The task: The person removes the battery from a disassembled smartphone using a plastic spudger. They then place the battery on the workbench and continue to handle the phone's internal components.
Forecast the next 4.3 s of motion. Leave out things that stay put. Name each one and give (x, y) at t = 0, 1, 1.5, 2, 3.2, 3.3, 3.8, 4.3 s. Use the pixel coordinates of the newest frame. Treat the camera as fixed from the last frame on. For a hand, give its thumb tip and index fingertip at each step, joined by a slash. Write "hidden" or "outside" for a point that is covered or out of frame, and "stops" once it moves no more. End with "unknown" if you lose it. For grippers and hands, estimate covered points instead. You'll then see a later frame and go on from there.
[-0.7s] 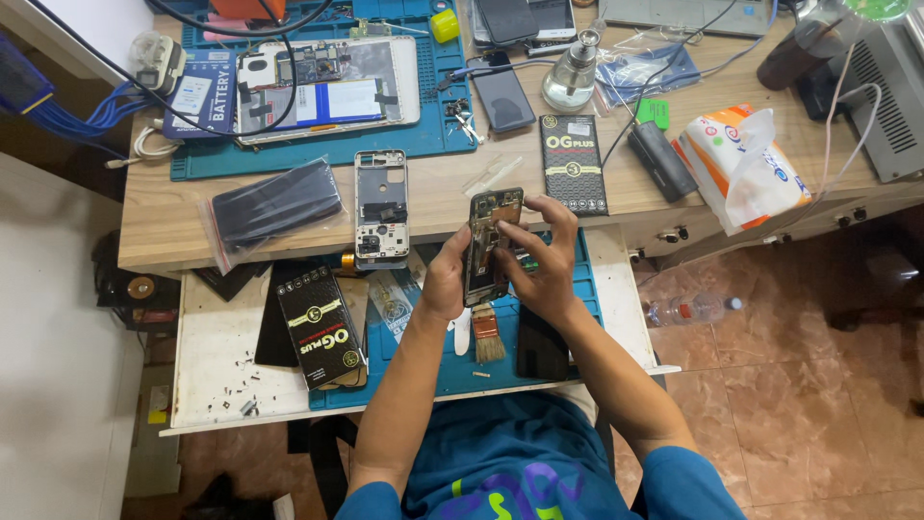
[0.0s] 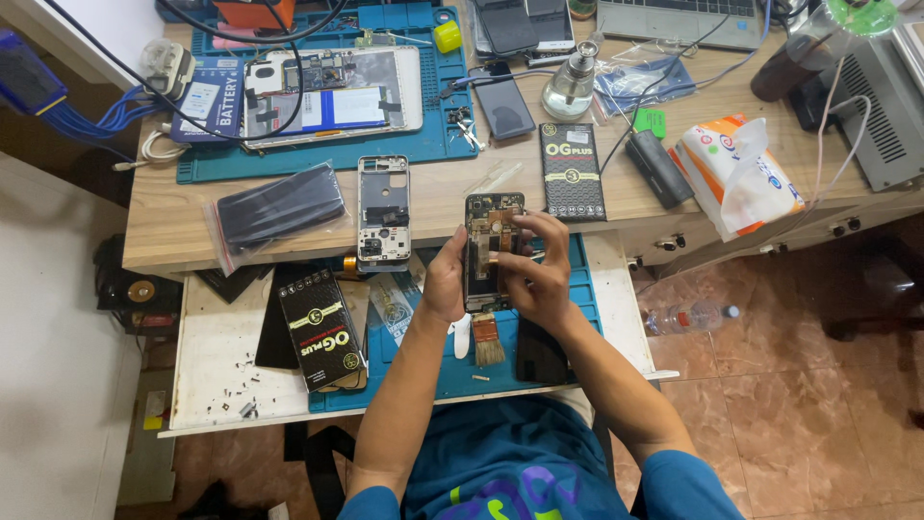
opened smartphone with exposed circuitry and orange flex cables: (492, 250) (506, 261) (502, 255) (485, 240) (456, 232) (451, 230) (468, 228) (461, 231)
left hand: (466, 236)/(502, 235) (496, 245)/(526, 234) (482, 237)/(519, 234) (491, 258)/(482, 213) (455, 230)/(447, 209) (455, 229)/(442, 208) (501, 253)/(471, 217) (485, 240)/(465, 226)
right hand: (508, 266)/(492, 267) (522, 245)/(530, 217) (529, 236)/(531, 209) (519, 234)/(512, 209) (482, 263)/(488, 220) (482, 268)/(485, 223) (509, 248)/(498, 225) (506, 254)/(491, 232)

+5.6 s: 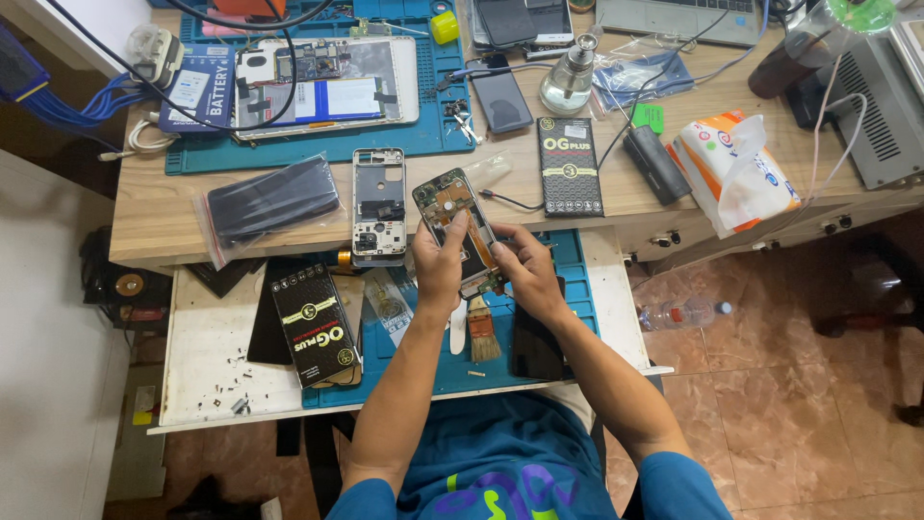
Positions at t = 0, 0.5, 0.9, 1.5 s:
right hand: (499, 254)/(488, 233) (489, 259)/(504, 217) (489, 260)/(480, 243) (482, 267)/(477, 242)

